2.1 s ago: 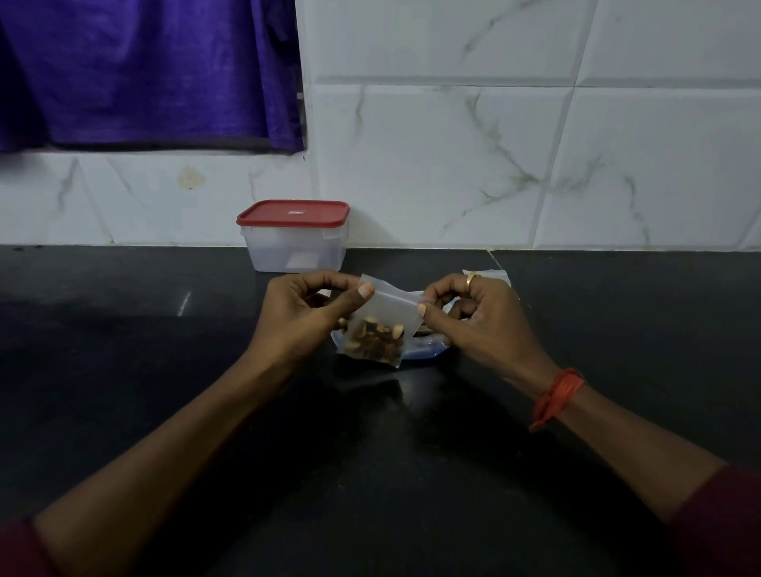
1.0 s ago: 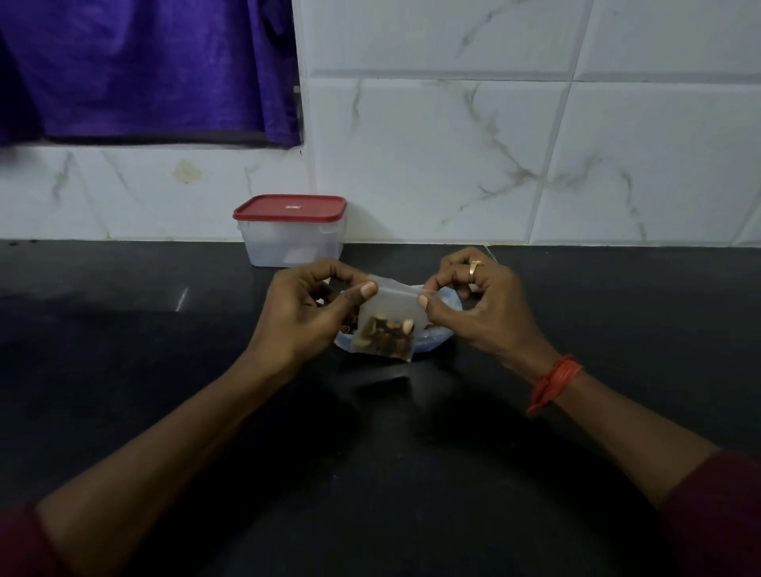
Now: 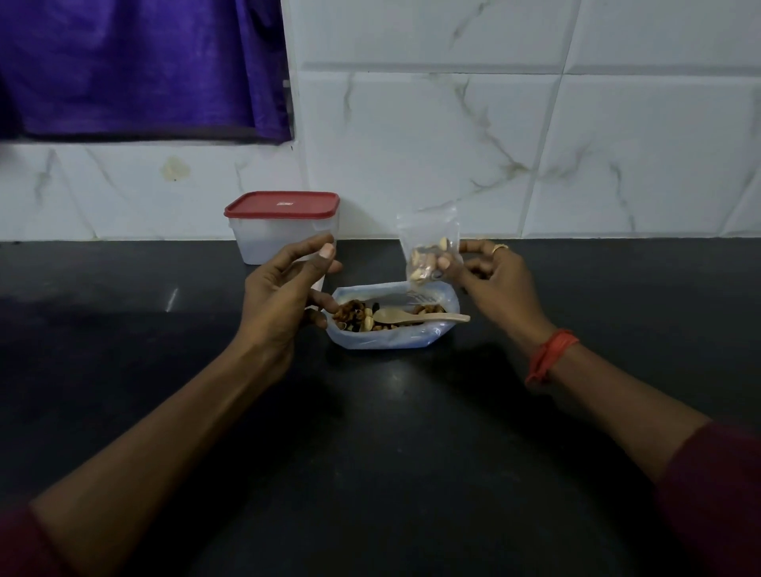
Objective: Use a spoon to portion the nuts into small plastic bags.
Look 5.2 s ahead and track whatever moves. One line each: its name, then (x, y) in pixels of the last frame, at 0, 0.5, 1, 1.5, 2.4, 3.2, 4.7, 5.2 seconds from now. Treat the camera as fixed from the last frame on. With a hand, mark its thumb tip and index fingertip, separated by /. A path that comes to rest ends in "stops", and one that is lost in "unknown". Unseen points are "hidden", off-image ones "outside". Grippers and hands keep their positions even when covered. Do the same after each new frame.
small clear zip bag: (429, 245) (452, 261) (467, 262) stops
small clear zip bag: (300, 282) (300, 282) (300, 282) (289, 292) (386, 263) (388, 280) (387, 292) (406, 304)
left hand: (327, 252)/(331, 238) (317, 256)/(316, 239) (299, 291)/(294, 268) (282, 290)/(284, 279) (326, 255)/(331, 244) (373, 273)/(366, 276) (386, 304)/(380, 314) (414, 325)/(386, 300)
right hand: (440, 258)/(449, 250) (459, 257)/(472, 264) (441, 249)/(439, 251) (422, 277)/(416, 271) (415, 280)/(412, 268) (391, 298)/(388, 277) (411, 294)/(400, 305) (419, 307)/(398, 307)

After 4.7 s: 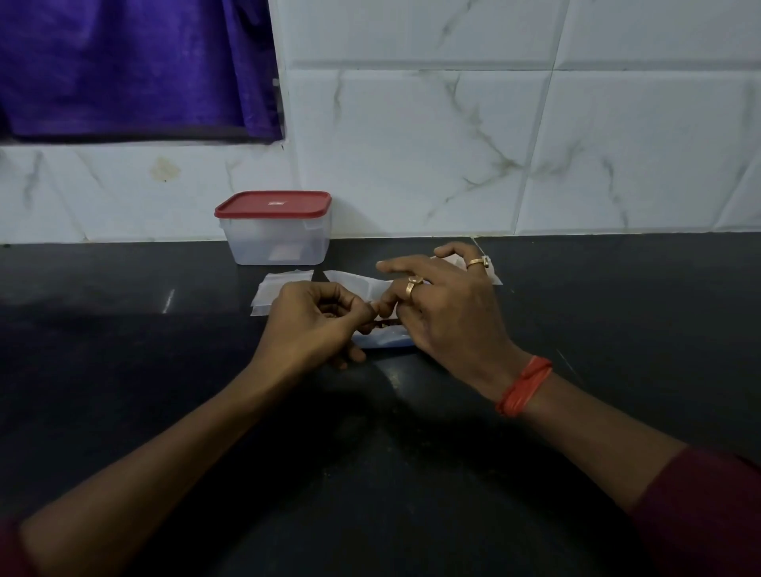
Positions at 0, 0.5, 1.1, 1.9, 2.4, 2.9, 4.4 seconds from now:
small clear zip bag: (358, 292) (368, 303) (354, 294) (318, 302) (324, 295) (325, 294) (324, 287)
small wooden spoon: (402, 316) (402, 316) (402, 316) (411, 299) (387, 310) (394, 318) (387, 257)
left hand: (375, 303)/(369, 313) (401, 324)/(374, 299) (376, 320)/(365, 259) (346, 322)/(335, 269) (337, 302)/(338, 269) (339, 303)/(338, 265) (341, 291)/(330, 258)
right hand: (400, 293)/(388, 304) (409, 306)/(387, 306) (404, 281)/(389, 275) (427, 294)/(422, 290) (409, 304)/(404, 307) (417, 303)/(410, 315) (423, 254)/(423, 244)

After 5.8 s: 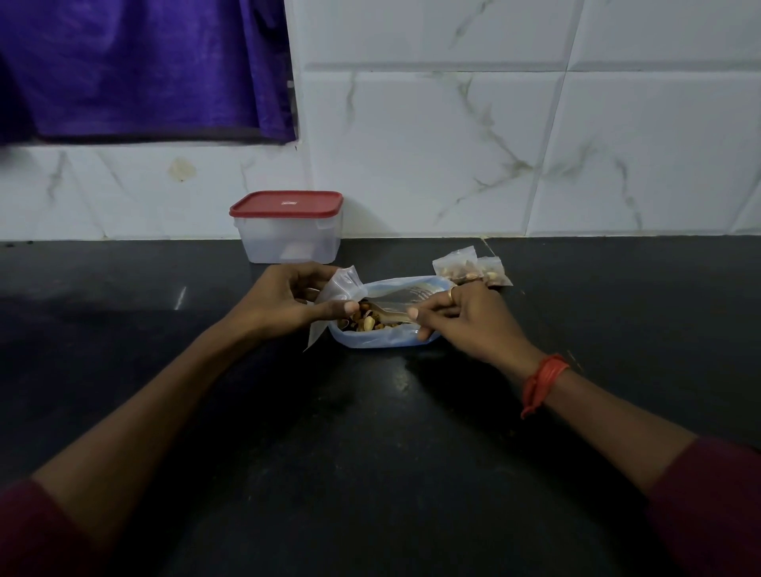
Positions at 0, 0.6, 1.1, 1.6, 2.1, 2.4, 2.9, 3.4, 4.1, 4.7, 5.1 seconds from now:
small clear zip bag: (334, 297) (333, 295) (341, 298) (337, 293) (323, 269) (329, 272) (334, 285) (334, 284) (334, 285) (333, 295) (331, 297)
small wooden spoon: (395, 316) (416, 299) (409, 289) (396, 270) (420, 283) (411, 294) (412, 307) (428, 296) (426, 292) (418, 306) (419, 304)
left hand: (358, 303)/(352, 273) (357, 307)/(344, 264) (369, 319)/(355, 271) (364, 299)/(356, 262) (329, 265)/(329, 258) (335, 271)/(335, 258) (344, 284)/(347, 270) (345, 281)/(347, 268) (344, 284)/(344, 267) (349, 298)/(346, 270) (348, 299)/(346, 273)
right hand: (411, 311)/(409, 318) (446, 280)/(445, 297) (440, 269)/(434, 272) (418, 274)/(416, 256) (445, 274)/(434, 269) (442, 280)/(431, 277) (436, 290)/(424, 292) (456, 271)/(445, 277) (457, 270)/(447, 274) (438, 280)/(430, 289) (438, 285)/(430, 289)

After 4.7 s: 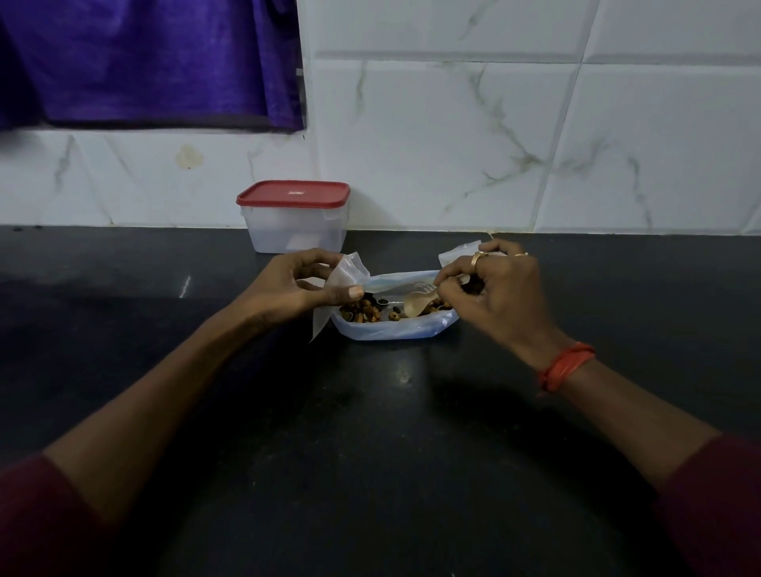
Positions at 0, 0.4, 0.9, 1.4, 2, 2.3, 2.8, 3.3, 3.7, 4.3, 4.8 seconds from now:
small clear zip bag: (339, 285) (337, 288) (337, 286) (339, 286) (339, 289) (345, 289) (351, 291) (358, 294) (350, 290) (336, 276) (335, 287)
small wooden spoon: (424, 299) (426, 297) (405, 303) (396, 310) (429, 296) (437, 295) (427, 275) (405, 277) (398, 272) (442, 277) (461, 289)
left hand: (355, 289)/(353, 261) (355, 290)/(353, 264) (354, 285)/(355, 265) (357, 288)/(355, 265) (368, 300)/(355, 262) (370, 310)/(357, 259) (377, 311)/(364, 263) (390, 312)/(379, 266) (382, 312)/(368, 261) (350, 275)/(344, 249) (355, 289)/(353, 268)
right hand: (445, 272)/(437, 281) (445, 278)/(438, 282) (428, 290)/(418, 300) (417, 310)/(406, 322) (457, 279)/(441, 284) (470, 271)/(454, 278) (474, 255)/(455, 259) (423, 266)/(410, 261) (425, 275)/(418, 257) (467, 257)/(464, 254) (480, 277)/(477, 270)

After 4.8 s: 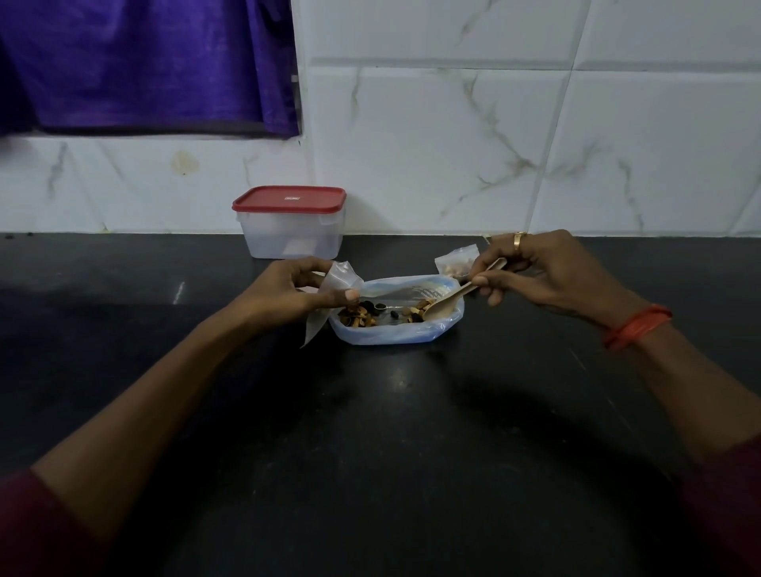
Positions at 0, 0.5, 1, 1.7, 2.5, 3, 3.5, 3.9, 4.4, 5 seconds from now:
small clear zip bag: (333, 293) (331, 293) (308, 268) (313, 265) (330, 285) (329, 297) (333, 296) (338, 293) (346, 288) (333, 290)
small wooden spoon: (459, 293) (420, 296) (401, 294) (397, 294) (413, 294) (409, 304) (420, 296) (431, 275) (390, 271) (411, 292)
left hand: (354, 294)/(350, 273) (353, 295)/(350, 272) (329, 264)/(311, 239) (327, 260)/(318, 236) (343, 290)/(341, 261) (348, 303)/(345, 282) (350, 304)/(352, 279) (369, 311)/(355, 269) (376, 301)/(360, 256) (352, 293)/(347, 261)
right hand: (477, 281)/(474, 274) (439, 294)/(436, 285) (426, 296)/(421, 282) (428, 296)/(416, 280) (439, 281)/(430, 278) (431, 285)/(425, 288) (446, 279)/(442, 295) (470, 255)/(459, 262) (416, 278)/(407, 255) (433, 288)/(423, 279)

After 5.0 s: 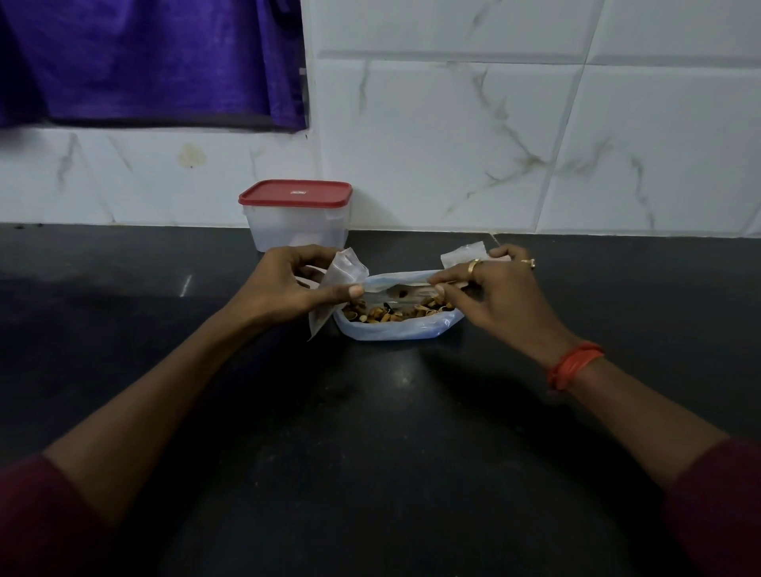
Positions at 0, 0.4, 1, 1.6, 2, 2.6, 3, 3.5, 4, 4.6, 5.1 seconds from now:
small clear zip bag: (338, 284) (333, 290) (335, 295) (338, 294) (344, 294) (345, 294) (336, 286) (356, 277) (402, 308) (393, 297) (400, 301)
small wooden spoon: (416, 288) (427, 295) (403, 302) (430, 292) (430, 281) (395, 278) (420, 264) (443, 320) stops
left hand: (356, 288)/(352, 256) (352, 298)/(351, 268) (357, 304)/(355, 281) (355, 302)/(355, 276) (365, 311)/(357, 265) (368, 315)/(363, 266) (356, 295)/(349, 263) (382, 291)/(372, 248) (386, 294)/(382, 266) (398, 327)/(403, 303) (408, 339)/(409, 325)
right hand: (438, 284)/(429, 275) (440, 282)/(433, 282) (423, 290)/(415, 301) (464, 279)/(448, 286) (475, 263)/(459, 269) (415, 282)/(403, 263) (450, 254)/(439, 247) (419, 273)/(405, 252) (431, 271)/(426, 278) (430, 266)/(424, 261) (434, 263)/(430, 260)

